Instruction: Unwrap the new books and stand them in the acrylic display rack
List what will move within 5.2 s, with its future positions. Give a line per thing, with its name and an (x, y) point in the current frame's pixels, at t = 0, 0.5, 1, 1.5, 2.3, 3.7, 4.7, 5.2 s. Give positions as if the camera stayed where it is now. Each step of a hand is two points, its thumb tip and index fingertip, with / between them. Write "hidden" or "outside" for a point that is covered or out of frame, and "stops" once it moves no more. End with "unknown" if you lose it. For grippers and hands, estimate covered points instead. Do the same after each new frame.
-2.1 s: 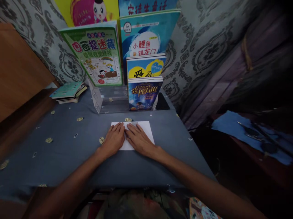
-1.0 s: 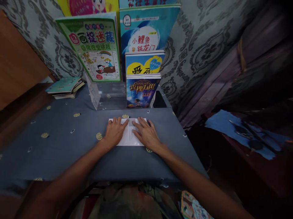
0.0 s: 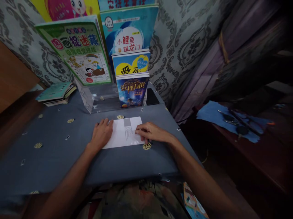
white booklet with grey lines: (123, 133) (125, 130) (128, 126) stops
left hand: (110, 126)/(112, 122) (112, 128)/(110, 127) (120, 133)/(117, 132) (117, 119)/(116, 118) (116, 116)/(118, 113) (135, 119)/(137, 113) (132, 122)/(138, 119) (133, 123)/(139, 119)
right hand: (134, 132)/(137, 138) (139, 130)/(134, 126) (138, 126)/(134, 124) (136, 127)/(132, 125) (118, 118)/(114, 114) (137, 112)/(129, 108) (141, 117)/(131, 112) (142, 118)/(131, 113)

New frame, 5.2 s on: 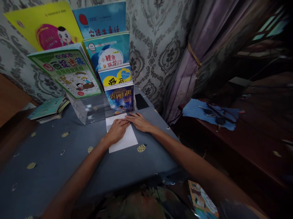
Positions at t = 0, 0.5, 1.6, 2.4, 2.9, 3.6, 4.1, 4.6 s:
left hand: (126, 128)/(131, 124) (129, 132)/(130, 125) (130, 134)/(133, 130) (131, 140)/(137, 139) (133, 144)/(137, 142) (134, 154)/(137, 144) (130, 158)/(129, 147) (118, 161)/(117, 149)
right hand: (134, 122)/(123, 119) (136, 123)/(126, 121) (139, 127)/(128, 125) (139, 130)/(128, 129) (141, 134)/(129, 132) (145, 142)/(131, 138) (147, 148)/(132, 142) (141, 150)/(129, 146)

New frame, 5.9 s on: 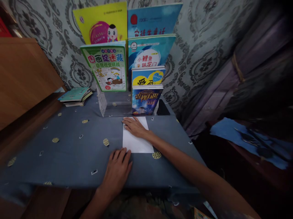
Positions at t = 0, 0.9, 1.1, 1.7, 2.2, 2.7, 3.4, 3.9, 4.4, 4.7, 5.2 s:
white booklet with grey lines: (137, 134) (143, 164) (143, 157) (131, 140) (129, 139) (128, 139) (130, 140) (138, 145) (138, 147) stops
left hand: (129, 161)/(131, 151) (126, 184)/(138, 177) (118, 170)/(129, 164) (111, 143)/(110, 135) (125, 137)/(129, 131) (125, 136)/(121, 128) (125, 136)/(120, 131) (131, 144)/(128, 143) (131, 138)/(131, 131) stops
right hand: (125, 126)/(121, 122) (133, 149)/(128, 147) (147, 136)/(141, 146) (147, 132)/(146, 125) (130, 137)/(126, 131) (131, 138)/(128, 131) (149, 152)/(145, 145) (144, 130)/(135, 127) (148, 152)/(143, 142) (147, 179)/(139, 167) (148, 152)/(144, 143)

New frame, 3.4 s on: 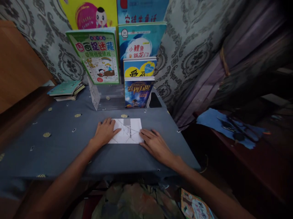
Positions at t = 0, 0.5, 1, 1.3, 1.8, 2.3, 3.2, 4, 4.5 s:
white booklet with grey lines: (124, 131) (132, 135) (131, 137) (131, 138) (132, 138) (130, 137) (117, 123) (93, 70) (94, 57)
left hand: (119, 128)/(114, 123) (124, 135)/(121, 134) (125, 129)/(125, 123) (125, 129)/(125, 122) (123, 129)/(125, 122) (121, 116)/(118, 112) (105, 109)/(109, 108) (75, 67)/(79, 70) (74, 53)/(79, 55)
right hand: (142, 142)/(138, 135) (137, 122)/(129, 119) (141, 142)/(136, 133) (139, 165)/(132, 155) (141, 141)/(137, 133) (140, 141)/(133, 134) (126, 115)/(125, 116) (113, 78)/(109, 78) (114, 62)/(110, 64)

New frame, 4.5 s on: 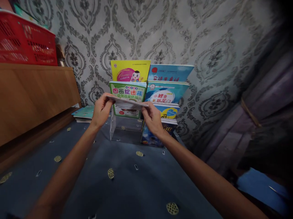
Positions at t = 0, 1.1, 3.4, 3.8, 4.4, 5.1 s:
white booklet with grey lines: (127, 102) (127, 98) (126, 96) (127, 97) (127, 102) (127, 104)
right hand: (142, 107)/(139, 108) (143, 103)/(139, 106) (140, 97)/(138, 99) (140, 100)/(139, 100) (142, 98)/(139, 93) (144, 97)/(139, 90)

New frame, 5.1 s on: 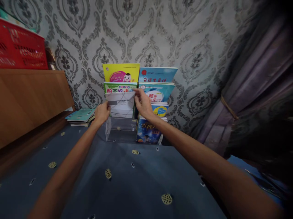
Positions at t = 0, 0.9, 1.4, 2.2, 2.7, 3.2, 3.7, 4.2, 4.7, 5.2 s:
thin teal book: (81, 115) (81, 115) (81, 115) (81, 115) (81, 115) (82, 115) (82, 115) (78, 123) (75, 118) (82, 124)
left hand: (109, 107)/(110, 106) (107, 103)/(106, 100) (108, 102)/(109, 101) (105, 111)/(106, 110) (87, 127)/(86, 124) unknown
right hand: (136, 97)/(131, 91) (137, 99)/(134, 98) (135, 99)/(133, 99) (136, 99)/(134, 97) (125, 158)/(119, 157) (122, 164)/(117, 162) (121, 162)/(117, 163) stops

